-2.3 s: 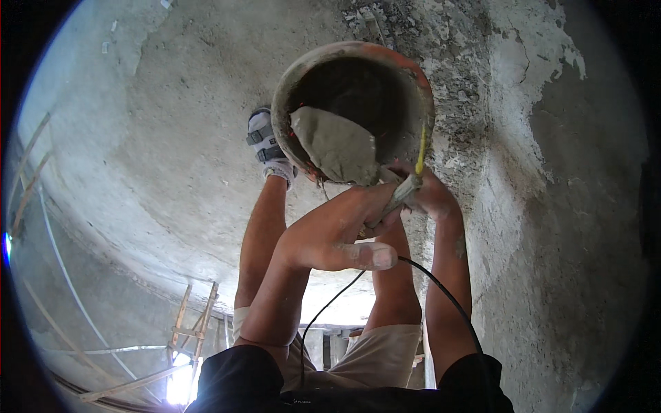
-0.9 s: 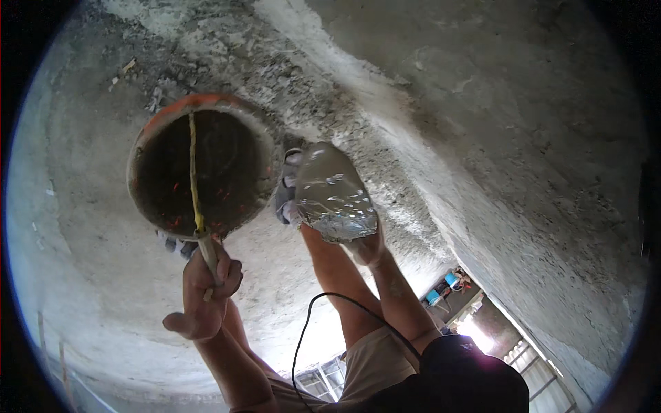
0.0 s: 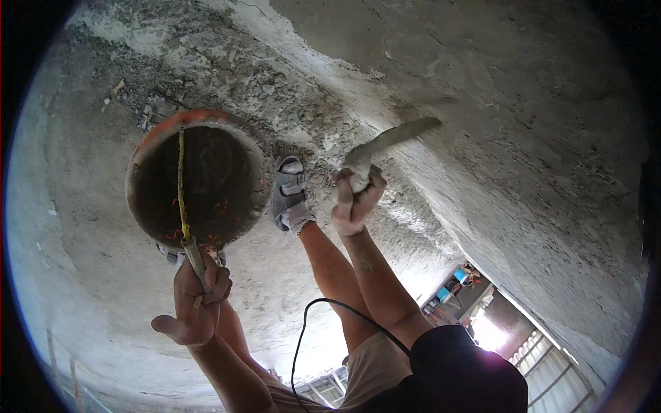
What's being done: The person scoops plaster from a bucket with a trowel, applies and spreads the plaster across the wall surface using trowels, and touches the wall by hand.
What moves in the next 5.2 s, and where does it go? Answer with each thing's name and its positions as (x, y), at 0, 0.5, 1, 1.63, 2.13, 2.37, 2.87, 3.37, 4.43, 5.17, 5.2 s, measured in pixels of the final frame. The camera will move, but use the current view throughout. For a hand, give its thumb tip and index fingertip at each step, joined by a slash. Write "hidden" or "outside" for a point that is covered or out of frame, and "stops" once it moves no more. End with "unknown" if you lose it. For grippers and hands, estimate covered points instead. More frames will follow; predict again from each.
orange plaster bucket with yellow handle: (198, 181) (187, 185) (173, 193) (160, 192) (154, 192) (152, 193) (146, 203) (148, 230) (145, 248) stops
rounded scooping trowel: (384, 142) (373, 89) (376, 119) (355, 109) (361, 122) (357, 141) (344, 111) (182, 230) stops
long flat finishing trowel: (157, 109) (157, 109) (157, 109) (157, 109) (157, 109) (157, 109) (157, 109) (157, 109) (181, 155) outside outside
left hand: (138, 332)/(210, 274) (130, 335)/(201, 276) (129, 339)/(195, 283) (124, 334)/(189, 276) (122, 330)/(186, 275) (158, 274)/(198, 264) (162, 277)/(194, 253) (117, 339)/(161, 301) (124, 328)/(157, 310) (122, 320)/(159, 305) (122, 320)/(158, 305)
right hand: (346, 182)/(358, 172) (340, 127)/(362, 124) (350, 150)/(360, 147) (334, 154)/(343, 150) (343, 158)/(351, 156) (350, 172)/(364, 160) (361, 152)/(367, 144) (250, 195)/(253, 189) (206, 135)/(208, 139) (269, 27)/(288, 10) (269, 23)/(284, 9)

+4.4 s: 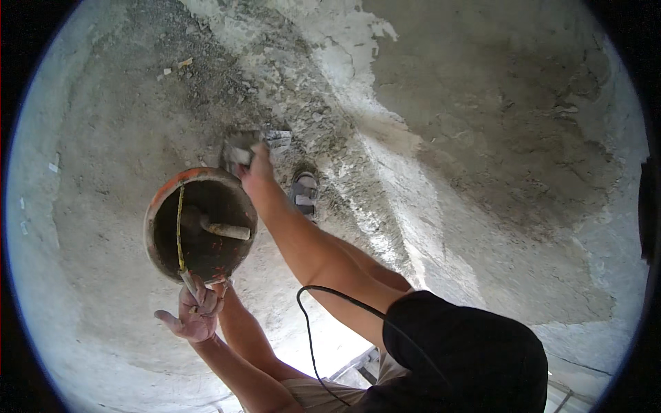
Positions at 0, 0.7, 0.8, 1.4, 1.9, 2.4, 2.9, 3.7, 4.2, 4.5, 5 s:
long flat finishing trowel: (244, 150) (400, 52) (392, 51) (422, 56) (338, 70) (363, 77) (433, 76) (398, 89) (403, 88) (361, 72) (443, 83)
left hand: (148, 316)/(201, 294) (152, 304)/(210, 287) (152, 304)/(210, 286) (155, 300)/(210, 288) (152, 298)/(204, 287) (152, 300)/(207, 286) (151, 302)/(202, 289) (149, 303)/(201, 290) (150, 303)/(201, 294) (148, 304)/(207, 279) (149, 303)/(205, 284)
right hand: (255, 140)/(250, 145) (368, 80)/(382, 74) (363, 75)/(375, 69) (384, 85)/(399, 81) (332, 103)/(344, 88) (353, 107)/(361, 99) (399, 112)/(412, 104) (381, 127)/(391, 119) (389, 131)/(400, 116) (347, 109)/(361, 95) (410, 132)/(422, 117)

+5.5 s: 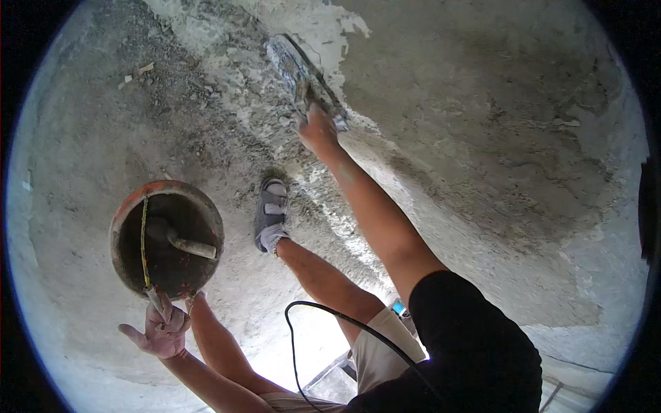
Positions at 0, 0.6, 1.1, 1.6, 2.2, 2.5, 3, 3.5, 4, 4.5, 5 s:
orange plaster bucket with yellow handle: (166, 240) (179, 226) (164, 244) (169, 239) (171, 241) (168, 239) outside hidden hidden hidden hidden
long flat finishing trowel: (305, 82) (324, 59) (356, 95) (390, 75) (280, 127) (249, 162) (265, 185) stops
left hand: (116, 324)/(169, 307) (119, 317)/(172, 287) (114, 329)/(163, 301) (118, 324)/(165, 310) (123, 327)/(170, 297) (117, 324)/(166, 284) unknown
right hand: (305, 120)/(318, 108) (316, 97)/(326, 82) (332, 131)/(343, 118) (370, 129)/(382, 112) (296, 146)/(309, 128) (328, 162)/(332, 157) (400, 304)/(405, 304) (428, 291)/(421, 286) (335, 317)/(339, 315) (397, 297)/(397, 291) (365, 297)/(363, 299)

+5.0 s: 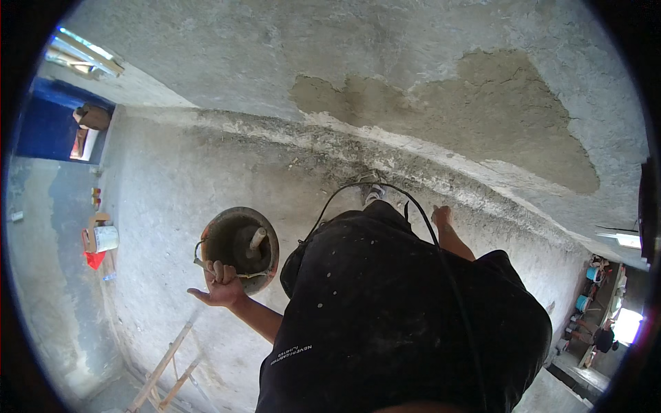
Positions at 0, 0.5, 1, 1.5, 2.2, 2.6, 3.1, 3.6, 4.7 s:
orange plaster bucket with yellow handle: (240, 250) (249, 256) (249, 251) (249, 243) (256, 241) (253, 244) (264, 217) (299, 215) (288, 226)
rounded scooping trowel: (255, 244) (255, 244) (255, 244) (255, 244) (255, 244) (255, 244) (273, 211) (302, 190) (324, 198)
left hand: (187, 291)/(211, 267) (196, 298)/(221, 277) (192, 291)/(219, 267) (186, 280)/(216, 260) (189, 276)/(221, 255) (188, 273)/(220, 248) (186, 298)/(229, 255) (231, 269)/(294, 241) (319, 246)/(366, 234)
right hand: (436, 207)/(441, 212) (426, 203)/(430, 209) (422, 215)/(424, 219) (418, 151)/(409, 136) (410, 133)/(398, 134) (399, 142)/(391, 143) (289, 228)/(285, 214) (314, 204)/(315, 199) (386, 174)/(379, 180)

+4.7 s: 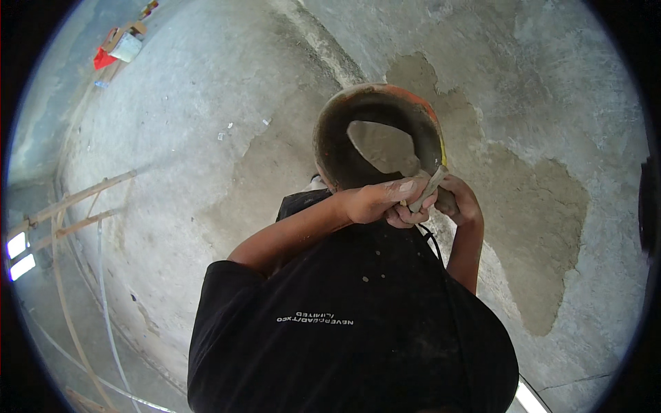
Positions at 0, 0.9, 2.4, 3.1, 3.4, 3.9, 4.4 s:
orange plaster bucket with yellow handle: (379, 142) (419, 132) (356, 123) (339, 130) (343, 126) (359, 123) (364, 122)
rounded scooping trowel: (390, 151) (409, 169) (358, 159) (358, 170) (373, 164) (384, 161) (433, 134)
left hand: (410, 183)/(427, 208) (358, 118)/(389, 161) (323, 139)/(344, 146) (312, 149)/(334, 151) (317, 148)/(342, 148) (324, 138)/(353, 135) (333, 135)/(355, 140)
right hand: (442, 180)/(428, 178) (445, 215)/(428, 203) (364, 177)/(371, 173) (375, 180)/(372, 184) (382, 173)/(379, 178) (388, 175)/(390, 172) (423, 161)/(433, 158)

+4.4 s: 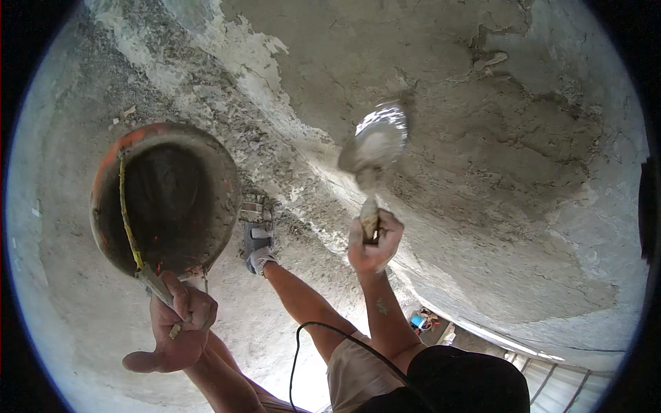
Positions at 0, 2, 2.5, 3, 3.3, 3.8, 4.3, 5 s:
orange plaster bucket with yellow handle: (165, 201) (139, 210) (127, 228) (114, 253) (126, 266) (122, 221) (167, 195) (167, 190)
rounded scooping trowel: (374, 150) (419, 148) (325, 154) (173, 217) (186, 259) (203, 237) (293, 221) (306, 194)
left hand: (121, 371)/(172, 302) (107, 353)/(150, 282) (114, 356)/(153, 274) (167, 350)/(203, 298) (178, 350)/(220, 294) (143, 341)/(201, 280) (131, 340)/(194, 267) (129, 334)/(188, 258)
right hand: (354, 225)/(378, 213) (388, 218)/(409, 216) (339, 225)/(351, 215) (209, 225)/(202, 210) (215, 243)/(213, 231) (270, 252)/(253, 247) (326, 270)/(304, 243) (346, 254)/(328, 239)

